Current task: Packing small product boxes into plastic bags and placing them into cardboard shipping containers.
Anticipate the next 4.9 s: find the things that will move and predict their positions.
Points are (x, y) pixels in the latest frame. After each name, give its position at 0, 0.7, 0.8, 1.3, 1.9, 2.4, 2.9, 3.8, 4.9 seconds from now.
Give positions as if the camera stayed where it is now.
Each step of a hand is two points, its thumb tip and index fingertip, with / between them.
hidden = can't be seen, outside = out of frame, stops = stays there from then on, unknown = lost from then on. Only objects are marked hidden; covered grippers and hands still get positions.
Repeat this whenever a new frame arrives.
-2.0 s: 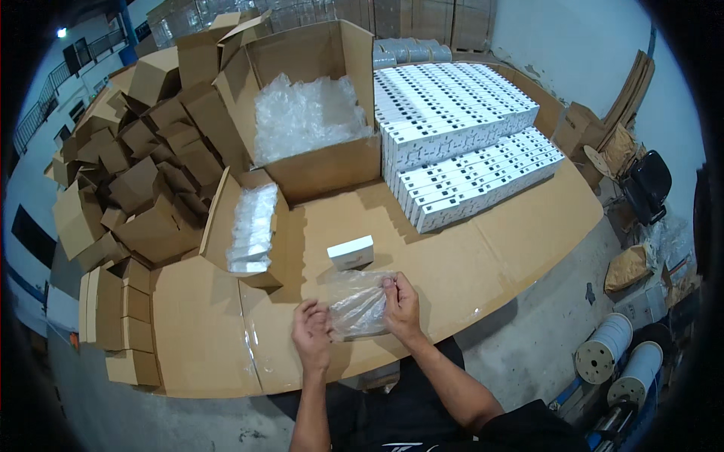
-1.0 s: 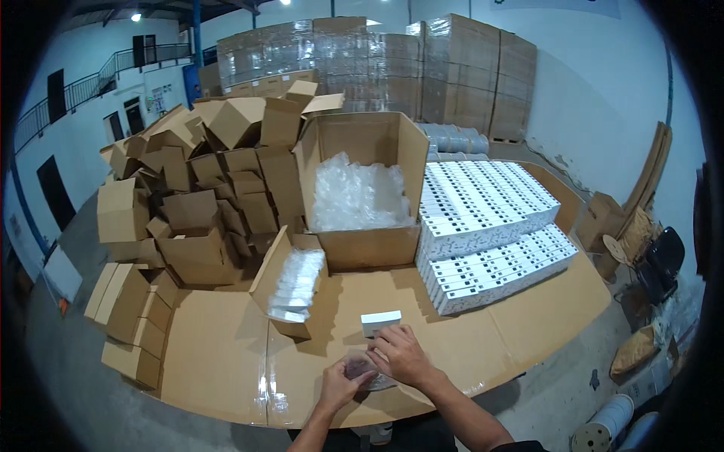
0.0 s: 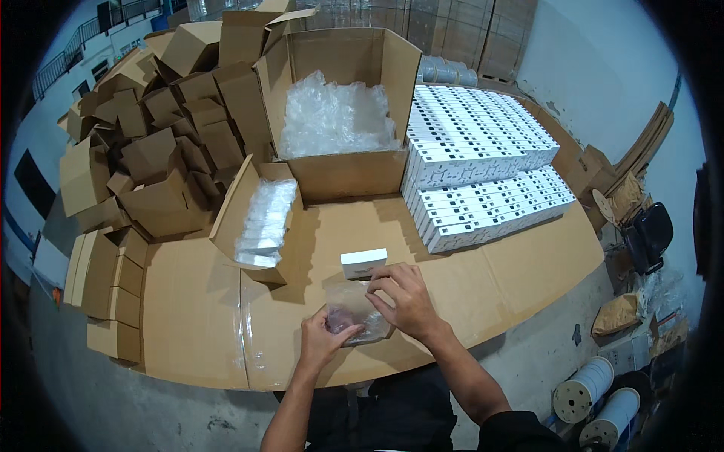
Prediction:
small white product box with red logo: (363, 263) (363, 263) (363, 263) (363, 263) (363, 263) (362, 264) (368, 243) (366, 279) (362, 309)
left hand: (358, 327)/(346, 315) (359, 327)/(346, 317) (358, 326)/(345, 316) (356, 327)/(343, 316) (361, 336)/(348, 316) (358, 331)/(344, 313) (357, 334)/(343, 313) (358, 331)/(342, 313) (341, 292)/(347, 288)
right hand: (371, 298)/(375, 288) (373, 301)/(375, 288) (373, 302)/(375, 291) (366, 318)/(369, 304) (373, 288)/(357, 262) (382, 270)/(372, 252) (392, 250)/(401, 248) (387, 269)/(396, 262) (383, 285)/(368, 279)

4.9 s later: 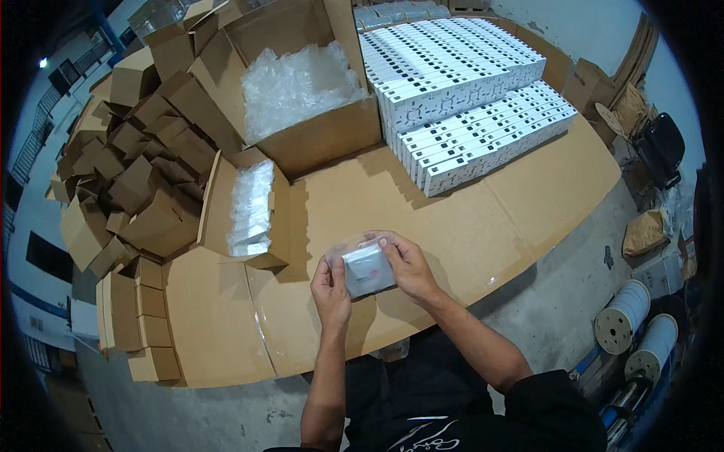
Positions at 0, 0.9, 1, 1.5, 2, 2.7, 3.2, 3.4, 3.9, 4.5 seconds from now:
clear plastic bag: (365, 267) (367, 269) (367, 269) (364, 261) (370, 269) (370, 269) (286, 204) (262, 213) (257, 224) (252, 234)
small white product box with red logo: (366, 270) (367, 269) (367, 269) (365, 263) (369, 269) (369, 269) (287, 206) (263, 215) (257, 225) (252, 234)
left hand: (341, 258)/(347, 251) (350, 271)/(347, 263) (350, 272)/(347, 267) (342, 252)/(334, 253) (352, 266)/(352, 251) (365, 281)/(360, 262) (359, 298)/(329, 273) stops
right hand: (381, 240)/(366, 237) (383, 261)/(377, 256) (384, 261)/(379, 260) (379, 243)/(381, 234) (383, 263)/(372, 251) (386, 268)/(381, 255) (313, 208)/(310, 199) (287, 217)/(284, 209) (282, 229)/(273, 211) (271, 234)/(242, 228)

